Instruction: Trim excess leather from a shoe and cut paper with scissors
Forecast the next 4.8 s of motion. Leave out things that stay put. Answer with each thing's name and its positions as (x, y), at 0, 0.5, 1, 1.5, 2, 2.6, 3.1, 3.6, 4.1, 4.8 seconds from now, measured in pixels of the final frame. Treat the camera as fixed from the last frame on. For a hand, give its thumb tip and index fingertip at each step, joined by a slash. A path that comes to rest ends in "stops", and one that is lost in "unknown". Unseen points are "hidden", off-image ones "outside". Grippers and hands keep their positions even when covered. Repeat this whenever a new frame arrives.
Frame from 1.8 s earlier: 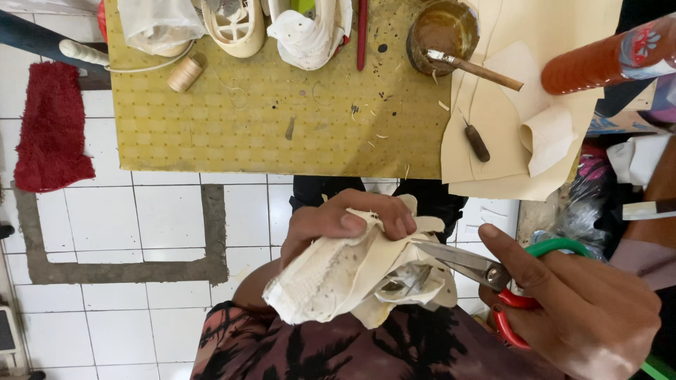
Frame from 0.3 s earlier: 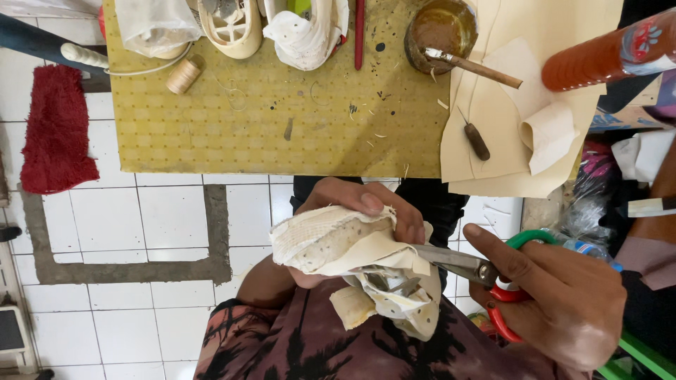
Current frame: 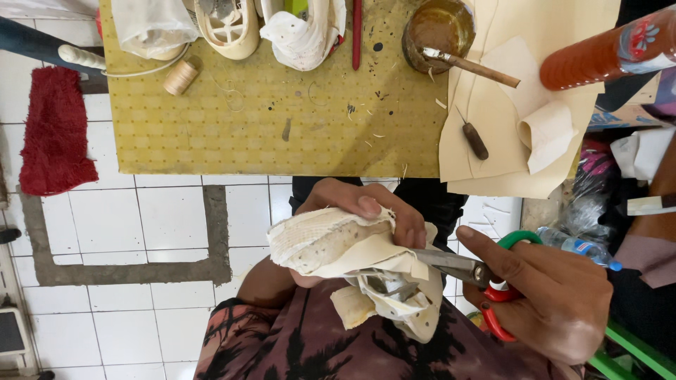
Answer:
cream shoe upper with loose leather panels: (357, 260) (361, 260) (365, 249) (365, 249) (371, 246) (372, 205) (399, 186) (417, 208) (408, 212) (407, 168)
scissors with red and green handles: (483, 274) (480, 272) (475, 262) (469, 256) (478, 233) (485, 210) (497, 204) (511, 205) (508, 195) (479, 232)
left hand: (306, 285)/(369, 218) (316, 274)/(377, 218) (316, 276)/(373, 208) (317, 274)/(371, 208) (309, 275)/(376, 205) (363, 198)/(387, 149) (378, 236)/(385, 177) (399, 247)/(402, 213) (389, 214)/(382, 192) (403, 205)/(385, 177)
right hand: (471, 276)/(471, 235) (464, 264)/(468, 236) (463, 251)/(463, 230) (443, 259)/(455, 223) (437, 234)/(461, 203) (434, 227)/(475, 206) (456, 199)/(495, 192) (493, 192)/(503, 195) (460, 225)/(505, 180) (452, 238)/(492, 215)

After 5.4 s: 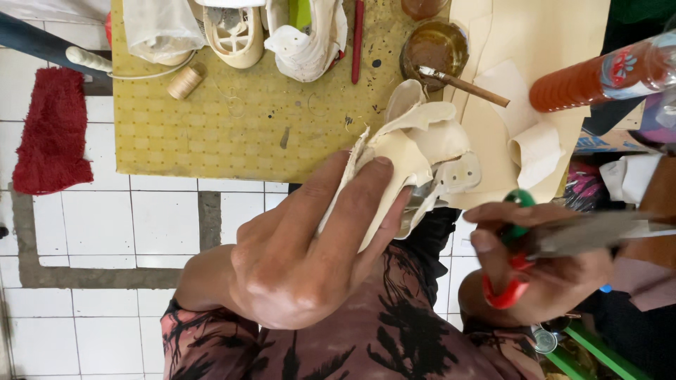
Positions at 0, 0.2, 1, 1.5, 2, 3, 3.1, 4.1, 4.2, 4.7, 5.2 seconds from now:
cream shoe upper with loose leather panels: (408, 164) (414, 168) (394, 184) (392, 176) (405, 169) (370, 171) (370, 171) (393, 203) (395, 206) (403, 219) (407, 225)
scissors with red and green handles: (539, 243) (563, 189) (485, 170) (473, 167) (483, 167) (471, 236) (471, 236) (503, 252) (504, 252) stops
left hand: (415, 191)/(384, 174) (422, 202)/(394, 182) (391, 231)/(368, 203) (393, 231)/(371, 198) (401, 225)/(390, 207) (370, 210)/(346, 204) (369, 210)/(345, 202) (388, 248)/(372, 233) (389, 256)/(376, 237) (391, 266)/(382, 243) (395, 269)/(389, 245)
right hand: (481, 235)/(513, 220) (482, 214)/(543, 180) (421, 223)/(451, 149) (415, 213)/(471, 162) (430, 209)/(486, 132) (445, 235)/(489, 213) (444, 238)/(487, 212) (473, 249)/(517, 227) (478, 255)/(515, 227) (489, 251)/(518, 224) (522, 281)/(516, 228)

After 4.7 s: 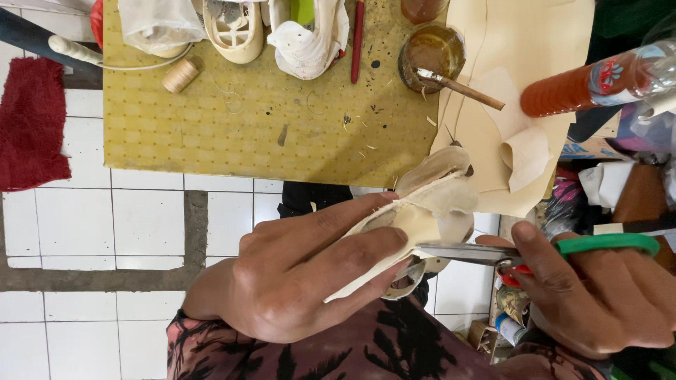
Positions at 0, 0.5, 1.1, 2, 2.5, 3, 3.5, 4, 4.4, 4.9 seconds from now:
cream shoe upper with loose leather panels: (417, 222) (421, 228) (427, 236) (430, 249) (431, 258) (427, 266) (414, 270) (405, 270) (409, 272) (411, 274)
left hand: (405, 267)/(397, 245) (408, 270)/(403, 247) (411, 278)/(413, 254) (406, 287)/(413, 262) (411, 288)/(416, 266) (412, 286)/(414, 268) (413, 288)/(413, 262) (413, 282)/(414, 255) (418, 290)/(421, 264) (422, 294)/(422, 270)
right hand: (488, 254)/(518, 228) (520, 283)/(515, 232) (530, 274)/(514, 239) (522, 268)/(513, 241) (512, 273)/(510, 240) (508, 280)/(508, 241) (504, 258)/(506, 235) (517, 276)/(505, 237) (538, 274)/(516, 235) (496, 257)/(512, 239)

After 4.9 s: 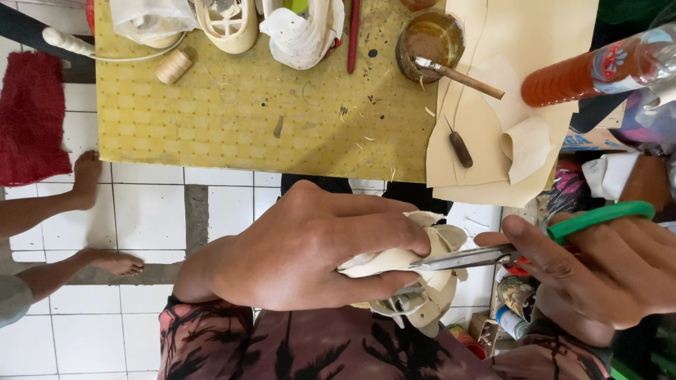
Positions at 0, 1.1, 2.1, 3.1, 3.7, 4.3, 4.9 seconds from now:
cream shoe upper with loose leather panels: (407, 264) (409, 190) (443, 176) (415, 174) (424, 166) (469, 164) (456, 146)
scissors with red and green handles: (509, 253) (506, 184) (471, 247) (433, 232) (426, 222) (611, 181) (605, 204)
left hand: (417, 284)/(418, 259) (392, 227)/(384, 208) (442, 267)/(445, 231) (456, 238)/(450, 224) (457, 216)/(453, 215) (465, 205)/(450, 201) (502, 221)/(462, 166)
right hand: (495, 248)/(511, 229) (464, 201)/(497, 180) (435, 237)/(463, 242) (420, 237)/(413, 229) (413, 240)/(409, 216) (540, 218)/(582, 170) (582, 217)/(598, 185)

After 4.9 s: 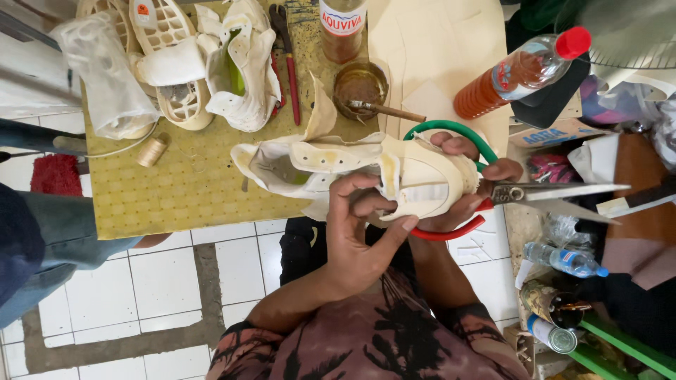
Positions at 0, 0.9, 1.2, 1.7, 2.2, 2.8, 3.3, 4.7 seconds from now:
cream shoe upper with loose leather panels: (364, 169) (343, 179) (341, 173) (354, 169) (360, 193) (299, 208) (305, 205) (303, 219)
scissors with red and green handles: (502, 193) (478, 233) (482, 225) (488, 233) (488, 202) (444, 182) (406, 250) (433, 260)
left hand: (417, 226)/(371, 185) (407, 244)/(351, 199) (401, 254)/(345, 196) (370, 220)/(341, 181) (354, 231)/(362, 231) (355, 222)/(372, 209) (369, 208)/(372, 207) (383, 223)/(396, 264)
right hand: (486, 209)/(493, 178) (449, 251)/(471, 223) (447, 241)/(469, 220) (452, 244)/(482, 217) (458, 229)/(470, 183) (430, 229)/(431, 170) (388, 239)/(387, 261) (448, 288)/(413, 278)

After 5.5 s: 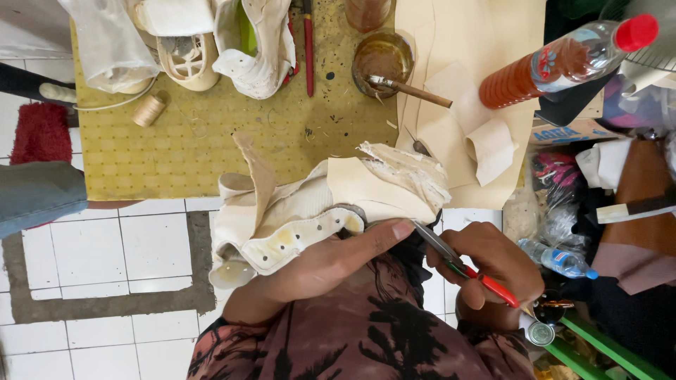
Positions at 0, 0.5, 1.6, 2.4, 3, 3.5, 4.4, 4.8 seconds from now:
cream shoe upper with loose leather panels: (322, 206) (318, 211) (306, 221) (304, 223) (302, 225) (326, 191) (339, 183) (340, 179)
scissors with red and green handles: (456, 263) (449, 269) (454, 276) (452, 279) (455, 275) (468, 242) (442, 155) (428, 143)
left hand: (407, 226)/(432, 198) (403, 229)/(425, 197) (346, 175)/(411, 178) (397, 243)/(423, 193) (321, 171)/(394, 178) (375, 217)/(389, 212) (380, 196)/(392, 188) (373, 185)/(378, 187)
right hand: (479, 305)/(441, 279) (470, 301)/(443, 299) (476, 311)/(442, 301) (469, 315)/(432, 296) (481, 319)/(435, 293) (439, 286)/(431, 237) (398, 171)/(419, 151) (395, 158)/(406, 146)

